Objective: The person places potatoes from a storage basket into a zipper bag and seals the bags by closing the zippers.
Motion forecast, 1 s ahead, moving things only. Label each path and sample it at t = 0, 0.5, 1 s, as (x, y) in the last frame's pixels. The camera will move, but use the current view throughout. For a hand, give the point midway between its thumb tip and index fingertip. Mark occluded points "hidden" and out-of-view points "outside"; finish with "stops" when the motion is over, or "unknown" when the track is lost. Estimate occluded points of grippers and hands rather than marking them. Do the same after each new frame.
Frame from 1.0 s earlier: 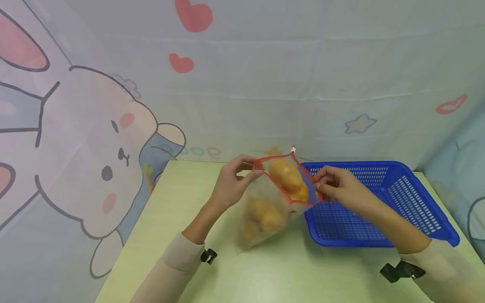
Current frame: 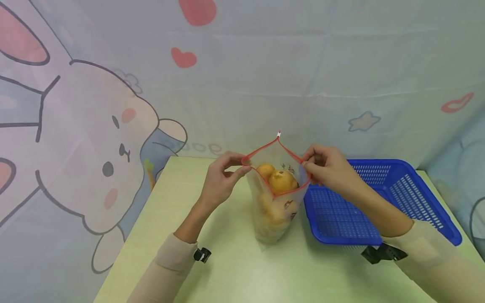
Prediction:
left hand: (247, 164) (247, 165) (265, 189)

